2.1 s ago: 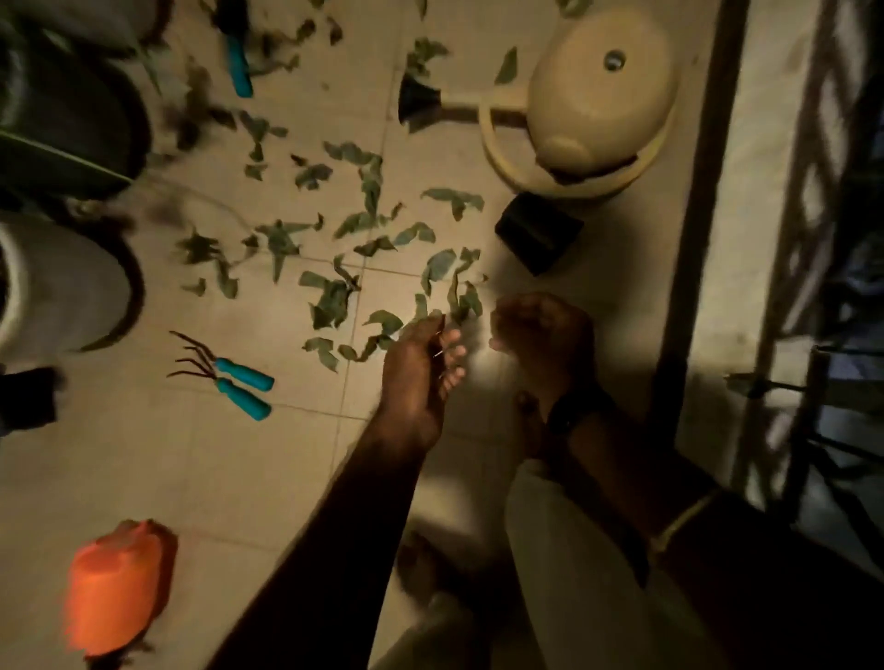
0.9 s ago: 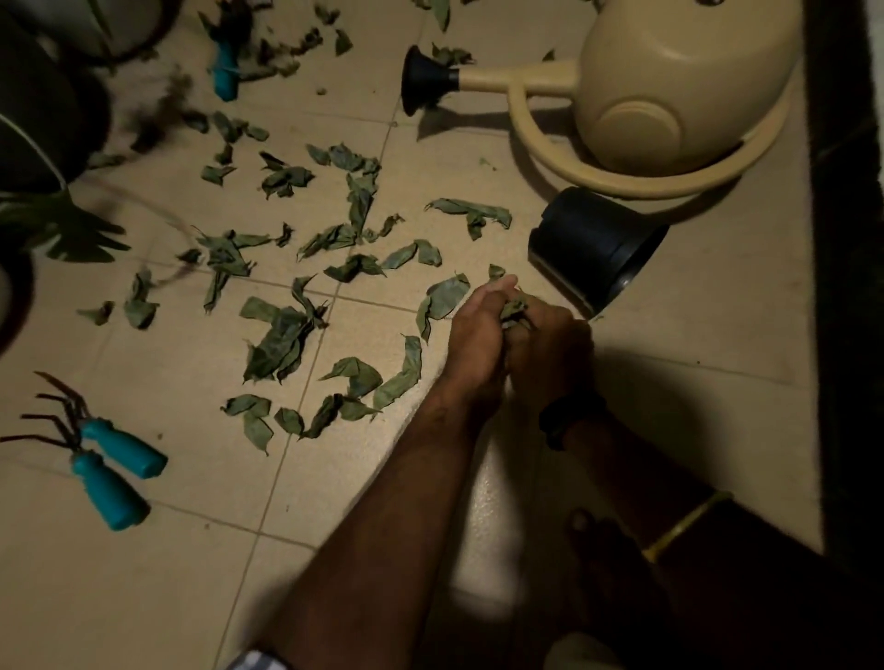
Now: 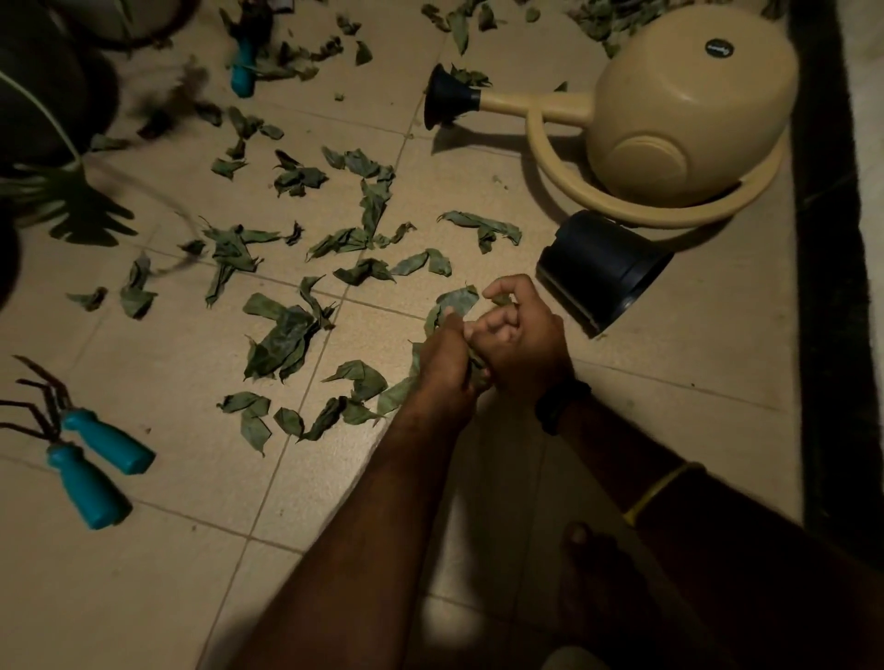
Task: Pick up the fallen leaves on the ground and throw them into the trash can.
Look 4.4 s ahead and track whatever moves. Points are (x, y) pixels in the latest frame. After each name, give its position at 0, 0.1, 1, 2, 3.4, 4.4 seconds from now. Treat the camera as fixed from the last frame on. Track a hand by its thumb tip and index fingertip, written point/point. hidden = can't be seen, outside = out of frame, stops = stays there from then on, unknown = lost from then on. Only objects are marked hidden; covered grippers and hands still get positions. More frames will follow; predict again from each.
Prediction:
bunch of dry green leaves: (477, 359) (479, 366) (439, 315) (401, 320) (378, 351) (366, 354)
left hand: (456, 319)/(488, 330) (460, 324)/(486, 326) (424, 289)/(435, 286) (386, 293)/(429, 302) (363, 315)/(384, 324) (351, 321)/(361, 320)
right hand: (474, 326)/(484, 296) (471, 330)/(480, 289) (475, 248)/(465, 239) (396, 340)/(391, 346) (386, 305)/(370, 311) (371, 323)/(354, 326)

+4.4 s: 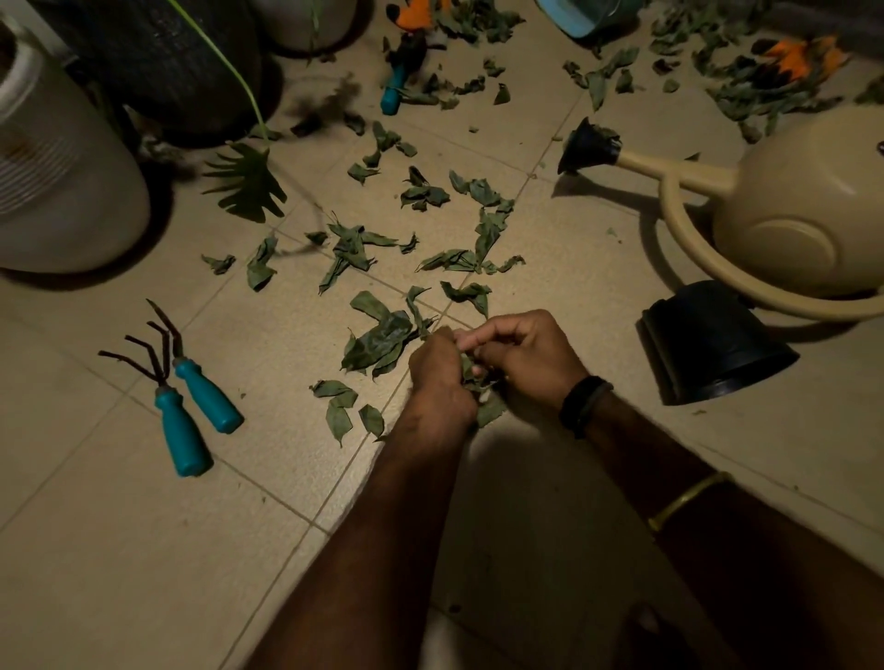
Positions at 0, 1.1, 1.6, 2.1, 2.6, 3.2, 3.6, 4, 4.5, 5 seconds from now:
bunch of dry green leaves: (472, 373) (433, 305) hidden hidden hidden hidden hidden hidden hidden hidden
left hand: (457, 337)/(469, 338) (416, 286)/(420, 281) unknown
right hand: (483, 344)/(468, 343) (465, 286)/(467, 261) unknown

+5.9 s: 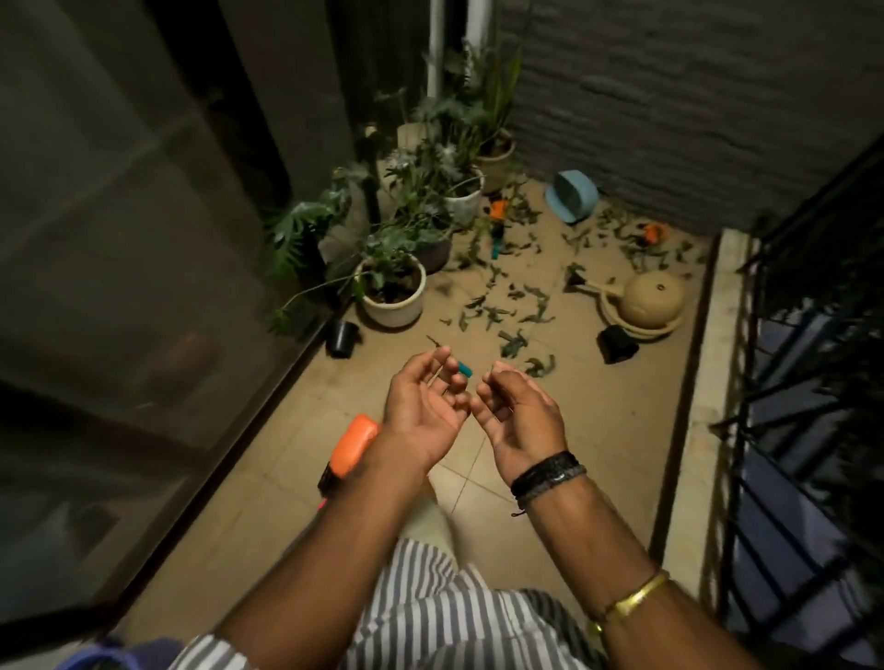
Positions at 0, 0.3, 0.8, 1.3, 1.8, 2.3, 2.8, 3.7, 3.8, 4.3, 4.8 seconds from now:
bunch of curled green leaves: hidden hidden hidden (585, 302) (585, 302) (566, 323) (564, 316) (551, 336) (551, 336) (539, 329) (531, 338)
left hand: (438, 361)/(445, 357) (539, 272)/(545, 272) (608, 220)/(615, 219) (611, 270)/(617, 267) (558, 353)/(561, 354) (554, 365)/(557, 364) (538, 367)/(544, 363) (527, 384)/(530, 378) (529, 382)/(531, 378) (516, 375)/(518, 368) (510, 384)/(514, 379)
right hand: (482, 380)/(484, 371) (578, 284)/(579, 279) (639, 226)/(639, 221) (629, 273)/(627, 266) (569, 355)/(564, 354) (558, 367)/(557, 365) (542, 362)/(535, 359) (536, 370)/(533, 371) (537, 372)/(536, 372) (522, 356)/(515, 356) (519, 370)/(518, 372)

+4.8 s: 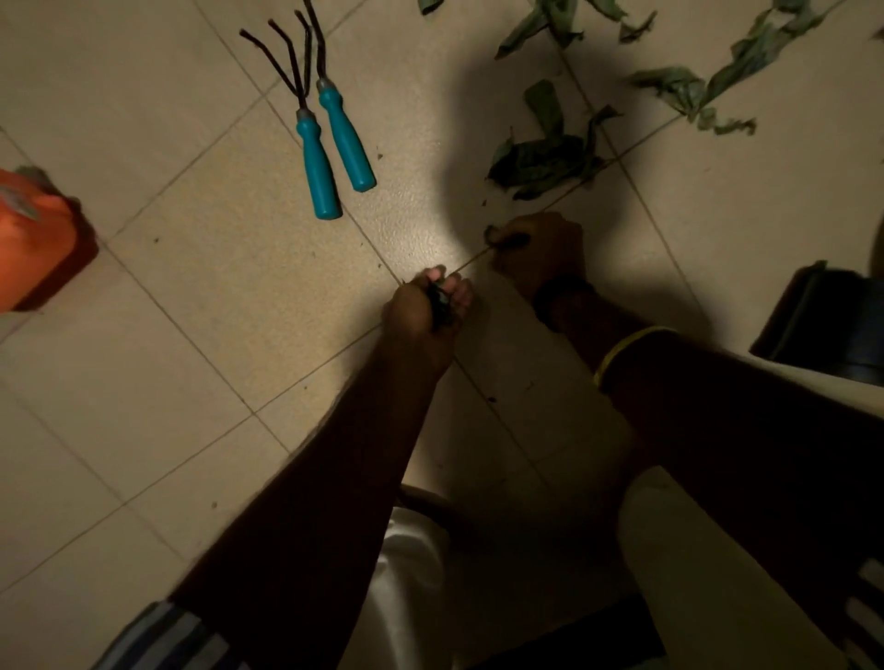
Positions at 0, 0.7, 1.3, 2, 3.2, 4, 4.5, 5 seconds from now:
bunch of curled green leaves: (438, 303) (493, 232) (496, 263) hidden hidden hidden outside outside
left hand: (433, 283)/(444, 280) (479, 243)/(490, 220) (489, 242)/(499, 231) unknown
right hand: (498, 245)/(497, 244) (549, 167)/(576, 112) (582, 207)/(584, 211) unknown

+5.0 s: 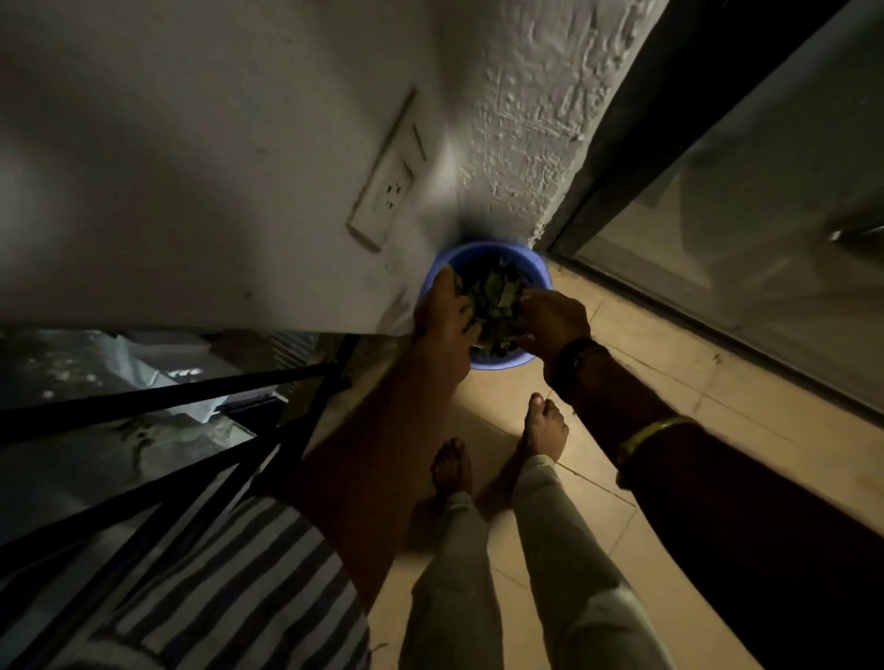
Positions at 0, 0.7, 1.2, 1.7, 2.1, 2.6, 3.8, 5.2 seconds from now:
left hand: (456, 269)/(458, 284) outside unknown
right hand: (523, 304)/(520, 300) outside unknown

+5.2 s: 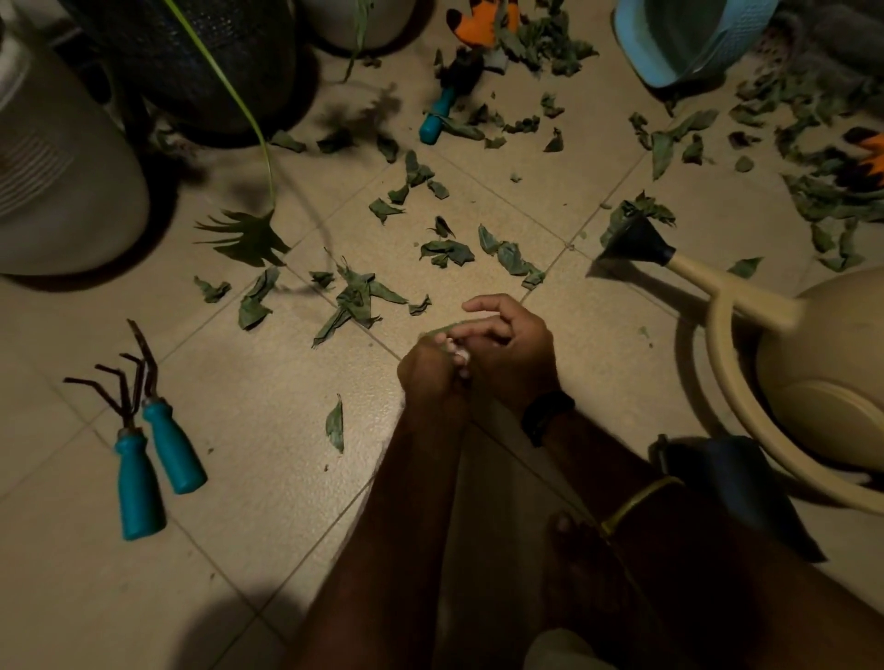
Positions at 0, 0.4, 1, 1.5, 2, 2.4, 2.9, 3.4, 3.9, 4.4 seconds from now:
bunch of wilted green leaves: (447, 345) (417, 364) (446, 321) (442, 331) (432, 345) (411, 336) (417, 331) (391, 332) (384, 344) (353, 363)
left hand: (442, 339)/(457, 337) (394, 335)/(415, 341) (445, 327)/(451, 323) (415, 291)/(445, 320) (438, 337)/(439, 315) (423, 311)/(441, 334) (411, 310)/(433, 311) (381, 298)/(405, 305) (366, 308)/(396, 309) (320, 323)/(353, 343)
right hand: (474, 334)/(466, 311) (493, 337)/(484, 338) (527, 272)/(511, 260) (492, 299)/(487, 290) (466, 317)/(465, 312) (498, 350)/(497, 362) (428, 317)/(418, 323) (443, 257)/(434, 259) (389, 343)/(383, 336) (420, 315)/(416, 319)

